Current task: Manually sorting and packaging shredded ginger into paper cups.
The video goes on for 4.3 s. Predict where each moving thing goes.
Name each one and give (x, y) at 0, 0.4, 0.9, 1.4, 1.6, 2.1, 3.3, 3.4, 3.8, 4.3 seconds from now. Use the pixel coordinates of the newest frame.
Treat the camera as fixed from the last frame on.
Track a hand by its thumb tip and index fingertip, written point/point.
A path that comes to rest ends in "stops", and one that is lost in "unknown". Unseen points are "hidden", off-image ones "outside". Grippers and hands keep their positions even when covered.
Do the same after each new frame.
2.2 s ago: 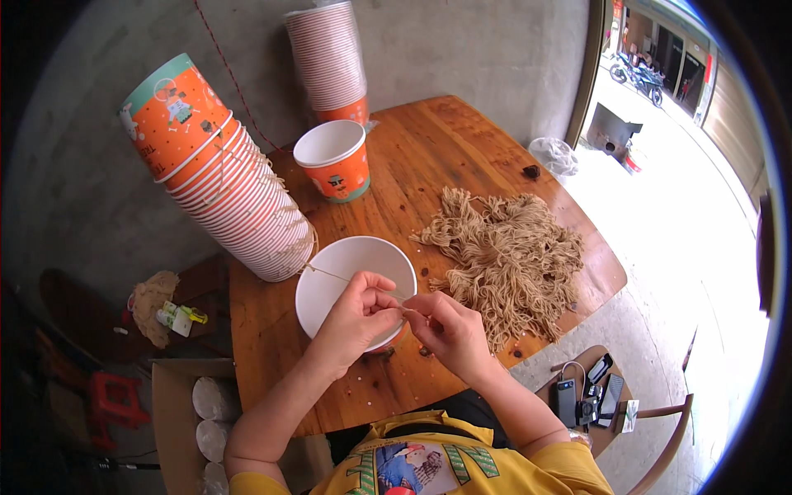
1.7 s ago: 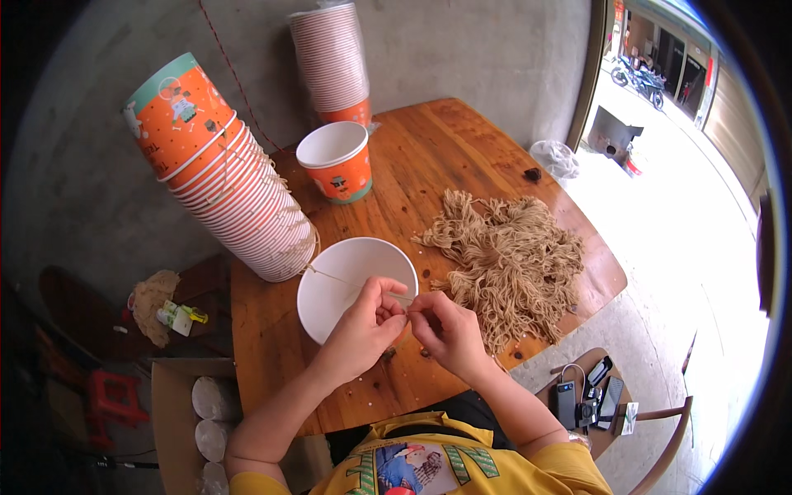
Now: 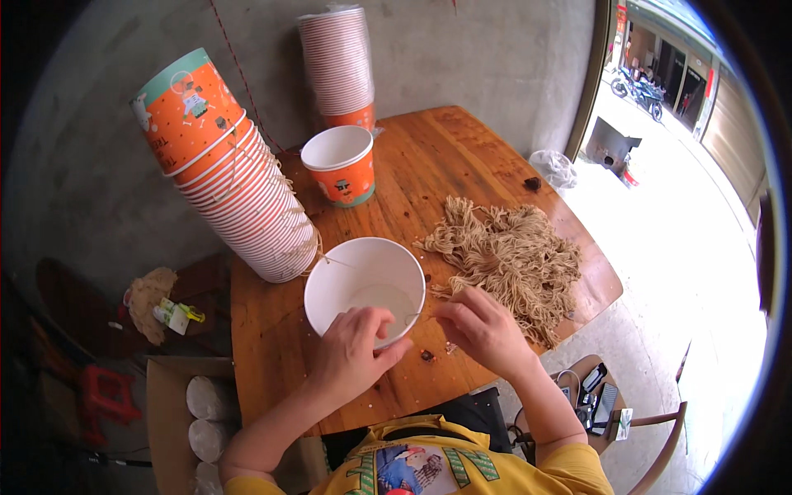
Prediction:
orange paper cup with white inside: (365, 292) (369, 309) (359, 309) (349, 395) (336, 341) (326, 336) (334, 335) (334, 335) (329, 333) (340, 321)
piece of tan twine: (418, 314) (391, 337) (382, 335) (433, 353) (399, 372) (342, 392) (351, 386) (355, 384) (379, 346) (389, 290)
left hand: (392, 331)/(385, 323) (376, 367)/(367, 355) (380, 361)/(373, 358) (344, 417)/(335, 404) (346, 404)/(346, 396) (320, 372)/(314, 346) (320, 289)/(315, 279) (320, 290)/(316, 279) (300, 293)/(294, 256) (334, 387)/(293, 327)
right hand: (441, 328)/(438, 315) (402, 328)/(397, 319) (400, 327)/(393, 315) (431, 319)/(420, 316) (423, 329)/(385, 344) (340, 360)/(338, 373) (336, 375)/(335, 370) (340, 376)/(339, 369) (381, 394)/(374, 383) (400, 341)/(395, 304)

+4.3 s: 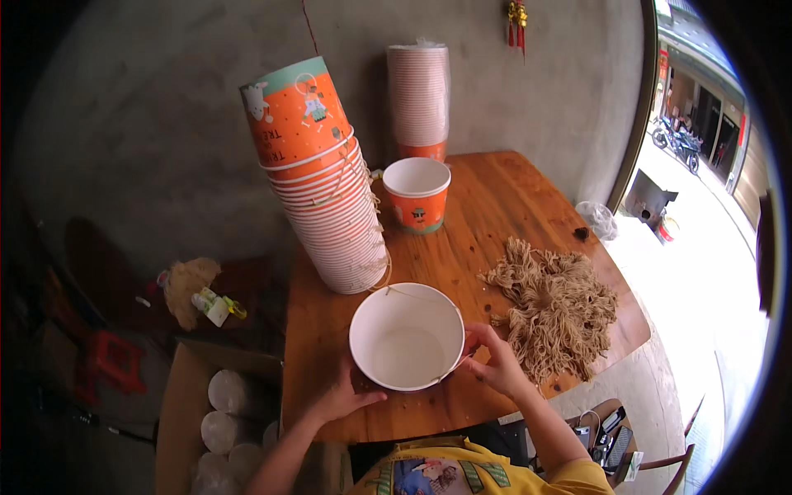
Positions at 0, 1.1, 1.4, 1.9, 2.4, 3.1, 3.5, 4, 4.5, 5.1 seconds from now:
orange paper cup with white inside: (406, 338) (286, 74) (291, 94) (292, 126) stops
orange paper cup with white inside: (417, 181) (417, 181) (417, 181) (417, 181) (419, 190) (460, 206) (456, 203) (444, 196) (462, 200) (456, 300)
orange paper cup with white inside: (418, 208) (418, 208) (418, 208) (418, 208) (415, 222) (446, 238) (442, 234) (423, 230) (437, 225) (456, 219)
left hand: (386, 400)/(354, 339) (247, 62)/(232, 52) (248, 72)/(246, 70) (266, 152)/(251, 135) (378, 276)/(369, 253) (461, 246)/(419, 210) (461, 239)/(428, 207) (453, 229)/(422, 213) (414, 244)/(377, 218) (383, 310)/(398, 304)
right hand: (460, 361)/(461, 328) (334, 15)/(337, 27) (327, 59)/(324, 74) (378, 150)/(380, 145) (426, 212)/(425, 209) (452, 232)/(455, 230) (449, 226)/(453, 224) (438, 223)/(442, 219) (492, 231)/(492, 218) (498, 329)/(490, 311)

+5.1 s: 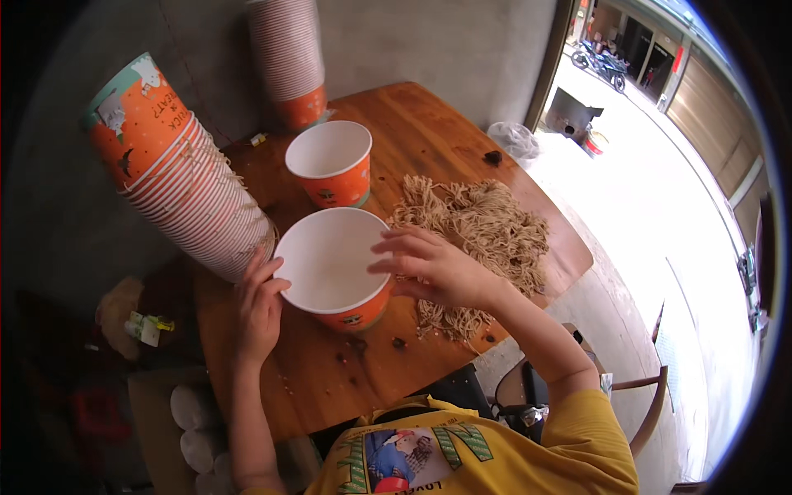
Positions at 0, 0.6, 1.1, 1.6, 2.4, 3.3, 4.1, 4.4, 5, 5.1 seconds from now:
orange paper cup with white inside: (338, 270) (332, 286) (329, 286) stops
piece of tan twine: hidden hidden hidden (421, 262) (426, 296) (401, 292) (409, 278) (419, 275) (361, 202) (357, 201)
left hand: (273, 292)/(283, 284) (292, 335)/(302, 322) (323, 343)/(332, 333) (374, 354)/(385, 339) (420, 293)/(422, 298) (399, 277)/(387, 243) (408, 275)/(410, 271) (422, 275)/(422, 273) (291, 157)/(293, 161) (261, 142)/(261, 148)
right hand: (400, 289)/(383, 273) (486, 327)/(478, 315) (449, 291)/(454, 287) (424, 254)/(427, 252) (428, 287)/(429, 286) (409, 279)/(410, 272) (414, 266)/(414, 258) (416, 262)/(413, 262) (434, 259)/(434, 253) (434, 259)/(433, 252)

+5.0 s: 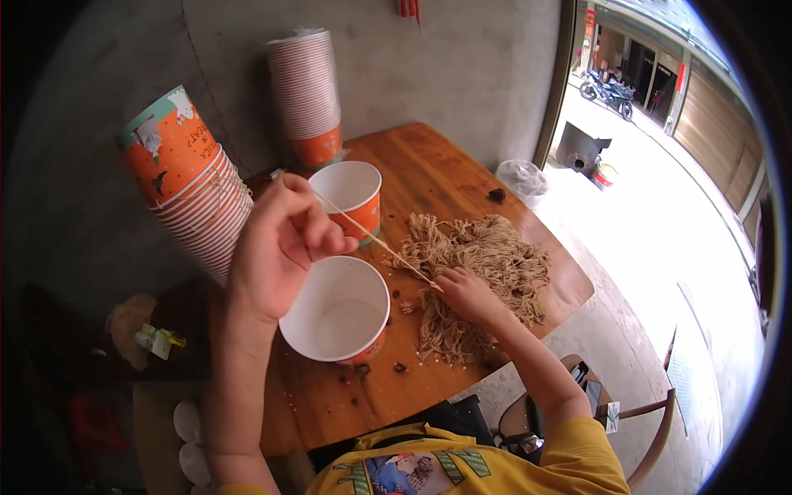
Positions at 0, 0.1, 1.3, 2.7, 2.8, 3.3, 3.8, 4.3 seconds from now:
orange paper cup with white inside: (337, 312) (337, 312) (337, 312) (324, 303) stops
piece of tan twine: (369, 235) (365, 233) (384, 323) (350, 344) (350, 344) (344, 339) (351, 337) (355, 325)
left hand: (306, 191)/(308, 195) (282, 177)/(282, 182) (373, 331)/(366, 320) (332, 351)/(341, 325) (332, 351)/(341, 325) (339, 339)/(346, 329) (335, 312)/(335, 313) (355, 317)/(357, 317)
right hand: (438, 292)/(439, 286) (438, 292)/(438, 285) (379, 339)/(375, 327) (360, 349)/(357, 351) (358, 350)/(356, 351) (352, 346)/(346, 340) (362, 356)/(364, 354) (356, 313)/(360, 312)

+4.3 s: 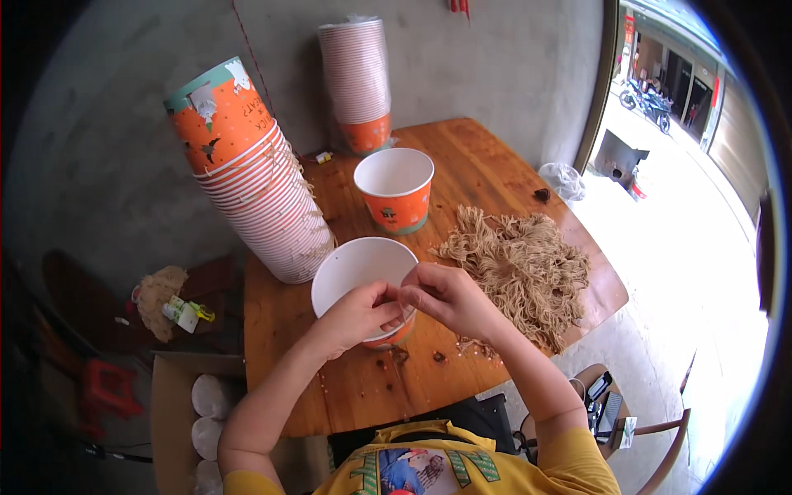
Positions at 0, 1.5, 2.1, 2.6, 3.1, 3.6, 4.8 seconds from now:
piece of tan twine: (402, 309) (409, 315) (404, 307) (408, 311) (405, 312) (398, 317) (418, 314)
left hand: (402, 301)/(403, 302) (405, 310)/(408, 304) (400, 311)/(405, 292) (395, 316)/(407, 293) (397, 314)/(398, 305) (393, 316)/(390, 307) (410, 324)/(403, 306)
right hand: (407, 296)/(409, 297) (413, 323)/(413, 318) (408, 317)/(412, 306) (408, 316)/(414, 312) (407, 320)/(415, 314) (406, 326)/(410, 321) (416, 317)/(417, 313)

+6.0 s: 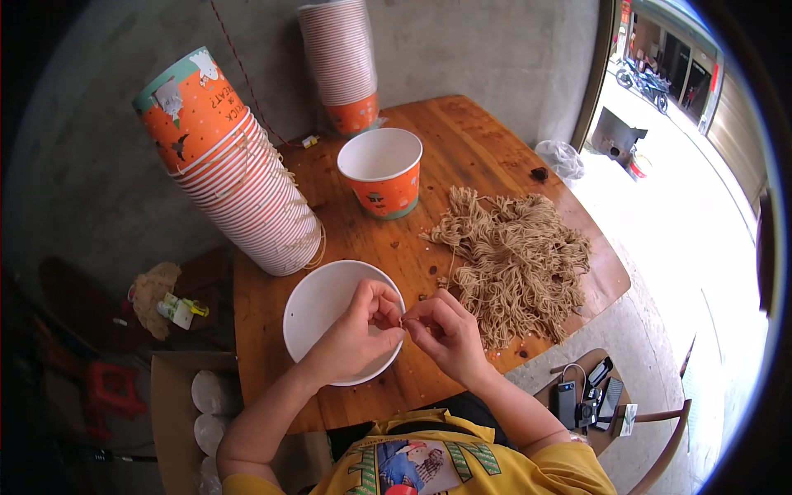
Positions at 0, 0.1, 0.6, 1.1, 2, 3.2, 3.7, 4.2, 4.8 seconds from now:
orange paper cup with white inside: (343, 322) (343, 322) (343, 322) (343, 322) (343, 322) (362, 297) (367, 293) (351, 305) (340, 307)
piece of tan twine: (403, 322) (405, 321) (402, 323) (406, 325) (407, 330) (361, 321) (355, 313) (391, 265) (373, 296)
left hand: (402, 328)/(394, 303) (402, 329)/(395, 305) (389, 325)/(389, 320) (391, 326)/(390, 322) (389, 338)/(379, 327) (356, 348)/(351, 345) (360, 355)/(364, 345) (292, 317)/(297, 316) (451, 361)/(434, 332)
right hand: (410, 325)/(413, 316) (411, 324)/(414, 316) (414, 323)/(415, 318) (418, 324)/(422, 324) (430, 340)/(432, 332) (377, 306)/(376, 298) (370, 304)/(371, 296) (510, 246)/(497, 231) (459, 300)/(437, 288)

